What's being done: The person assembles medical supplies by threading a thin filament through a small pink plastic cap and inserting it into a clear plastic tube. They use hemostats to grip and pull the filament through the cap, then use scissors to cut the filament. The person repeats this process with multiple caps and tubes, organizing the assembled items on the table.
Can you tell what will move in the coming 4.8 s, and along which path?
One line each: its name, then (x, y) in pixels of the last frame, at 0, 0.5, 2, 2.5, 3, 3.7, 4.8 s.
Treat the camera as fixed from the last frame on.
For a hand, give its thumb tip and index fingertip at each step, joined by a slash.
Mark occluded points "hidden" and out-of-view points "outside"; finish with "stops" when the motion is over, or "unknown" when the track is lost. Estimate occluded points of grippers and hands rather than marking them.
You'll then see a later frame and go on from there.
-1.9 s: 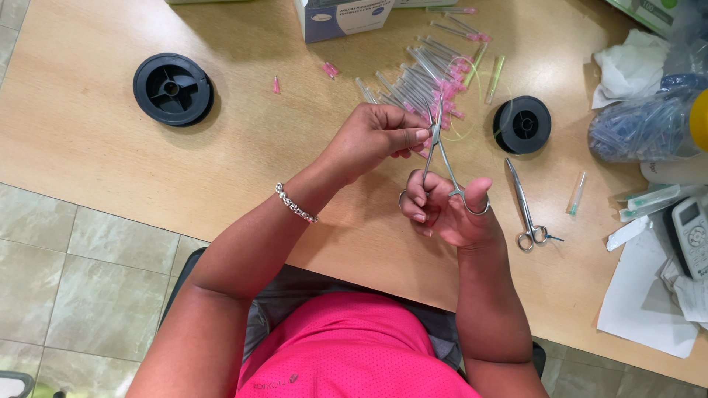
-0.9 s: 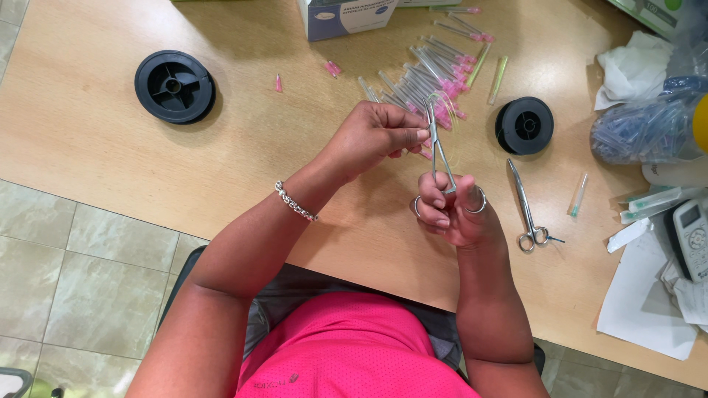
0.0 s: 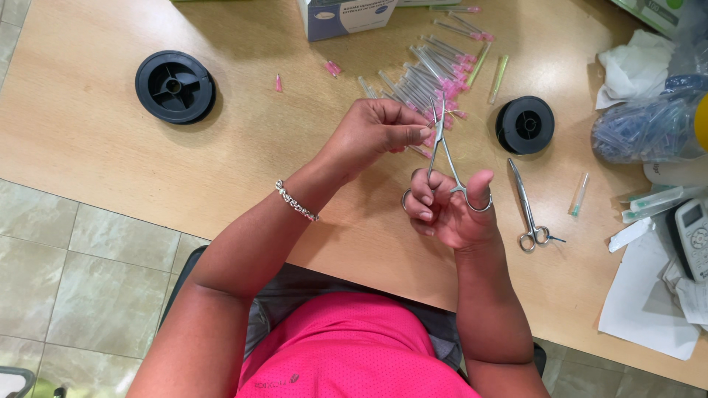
curved steel hemostat: (441, 159) (439, 159) (433, 157) (436, 156) (433, 161) (431, 164) (425, 165)
thin yellow filament: (451, 112) (448, 114) hidden hidden (413, 101) (420, 117) hidden
left hand: (434, 134)/(431, 122) (431, 139)/(431, 123) (425, 137)/(426, 128) (426, 132)/(428, 123) (406, 100)/(408, 88) (417, 125)/(421, 112) (414, 124)/(419, 113)
right hand: (495, 176)/(425, 200) (492, 178)/(426, 204) (468, 170)/(425, 198) (468, 163)/(434, 194) (427, 203)/(425, 208) (414, 207)/(428, 207) (401, 199)/(414, 213)

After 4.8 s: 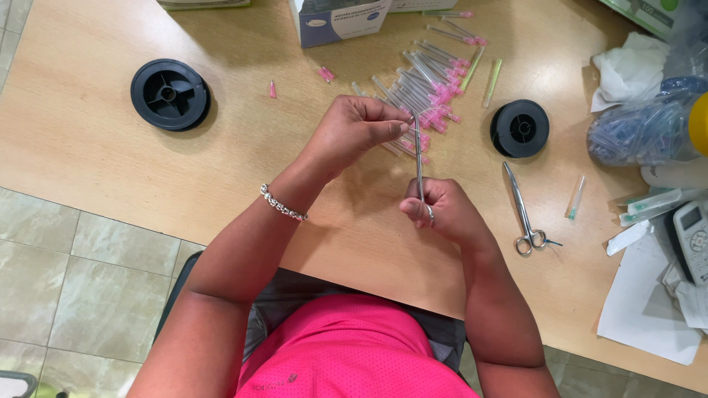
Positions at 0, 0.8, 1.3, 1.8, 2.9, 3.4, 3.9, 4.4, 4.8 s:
curved steel hemostat: (419, 168) (423, 169) (421, 169) (422, 169) (423, 169) (423, 171) (422, 170) (426, 173) (408, 206)
thin yellow filament: hidden hidden hidden hidden hidden hidden hidden (406, 128) (394, 85)
left hand: (406, 128)/(412, 117) (408, 128)/(412, 115) (406, 129)/(412, 117) (409, 131)/(413, 118) (411, 131)/(415, 119) (410, 133)/(416, 121) (409, 132)/(414, 120) (406, 125)/(412, 113) (377, 80)/(378, 72)
right hand: (395, 202)/(409, 216) (403, 207)/(418, 219) (400, 204)/(415, 217) (399, 211)/(415, 218) (398, 210)/(413, 219) (399, 211)/(416, 222) (398, 206)/(414, 220) (396, 219)/(405, 210) (420, 255)/(421, 184)

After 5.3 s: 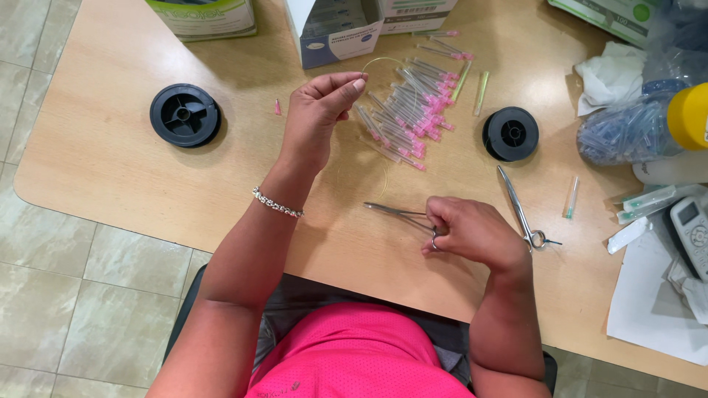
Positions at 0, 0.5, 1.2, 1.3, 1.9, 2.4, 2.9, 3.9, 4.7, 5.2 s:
thin yellow filament: (405, 75) (421, 158) (436, 167) (433, 169) (422, 156) (453, 166) (454, 158) (434, 159) (442, 174) (436, 151)
left hand: (363, 85)/(364, 78) (408, 137)/(412, 124) (427, 174)/(432, 167) (429, 177)/(435, 168) (417, 138)/(435, 135) (415, 164)/(434, 158) (429, 182)/(436, 165) (421, 164)/(430, 153) (426, 196)/(444, 176) (422, 169)/(440, 143)
right hand: (426, 253)/(448, 228) (436, 178)/(451, 172) (442, 159)/(445, 160) (439, 161)/(438, 161) (418, 172)/(417, 167) (459, 154)/(457, 147) (473, 153)/(474, 147) (435, 162)/(436, 155) (454, 162)/(454, 155) (437, 172)/(437, 167)

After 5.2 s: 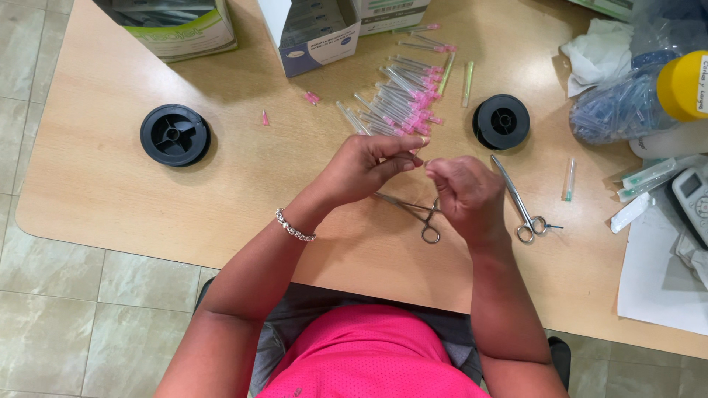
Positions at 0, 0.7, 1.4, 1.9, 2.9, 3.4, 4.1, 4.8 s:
thin yellow filament: (424, 148) (421, 138) (427, 140) (439, 164) (426, 153) (424, 174) (421, 172) (426, 163)
left hand: (412, 167)/(427, 140) (417, 166)/(427, 133) (419, 164)/(429, 142) (421, 185)/(437, 165) (414, 169)/(426, 158) (419, 193)/(423, 167) (416, 177)/(416, 165) (415, 168)/(420, 159)
right hand: (426, 169)/(426, 164) (422, 177)/(420, 172) (425, 174)/(424, 173) (449, 164)/(450, 158) (429, 168)/(432, 173) (432, 183)/(436, 131) (427, 170)/(429, 168) (435, 162)/(438, 163)

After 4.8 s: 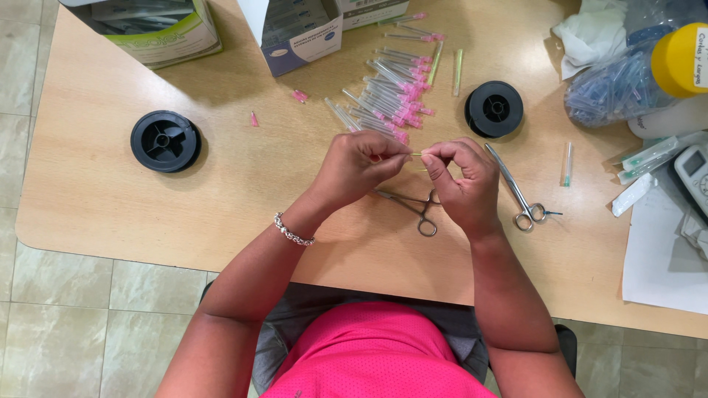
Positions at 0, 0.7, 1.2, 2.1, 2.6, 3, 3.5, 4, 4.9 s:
thin yellow filament: (416, 155) (407, 156) (400, 157) (424, 146) (418, 153) (416, 154) (410, 157) stops
clear plastic tube: hidden hidden hidden hidden hidden (382, 148) (398, 157) (400, 159) (404, 157)
left hand: (406, 161)/(410, 151) (402, 162)/(401, 163) (405, 161)/(406, 151) (363, 149)/(362, 141) (373, 156)/(370, 152) (390, 153)/(390, 147) (399, 161)/(400, 153) (401, 161)/(401, 155) (406, 159)/(401, 154)
right hand: (425, 153)/(428, 154) (400, 167)/(401, 142) (405, 162)/(402, 152) (431, 145)/(432, 144) (422, 149)/(422, 149) (422, 150)/(421, 149) (417, 154)/(417, 151) stops

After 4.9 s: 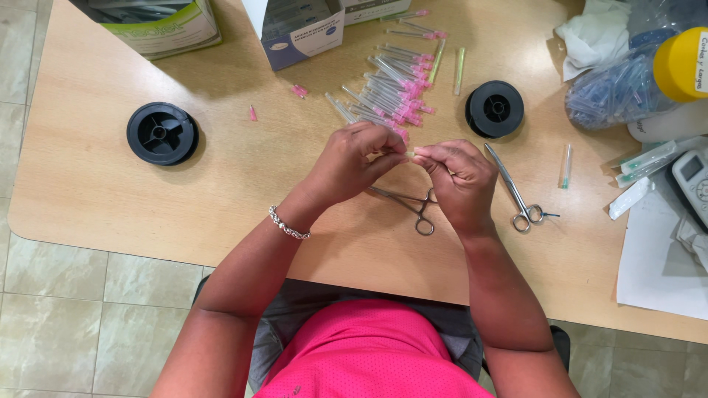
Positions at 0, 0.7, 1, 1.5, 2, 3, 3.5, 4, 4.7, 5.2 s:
thin yellow filament: (410, 155) (407, 156) (422, 152) (424, 159) (417, 168) (405, 165) (410, 165) (414, 161) (418, 151) (421, 144)
left hand: (406, 157)/(401, 151) (410, 159)/(409, 149) (405, 150)/(414, 146) (413, 160)/(415, 158) (408, 170)/(406, 169) (405, 171)/(404, 168) (401, 173)/(401, 169) (403, 158)/(403, 159) (403, 156)/(406, 150) (409, 153)/(410, 147)
right hand: (416, 153)/(420, 150) (412, 160)/(421, 142) (407, 169)/(430, 123) (414, 165)/(421, 139) (407, 174)/(412, 152) (405, 172)/(406, 164) (410, 170)/(411, 163) (419, 162)/(421, 157) (420, 153)/(428, 142) (426, 143)/(433, 139)

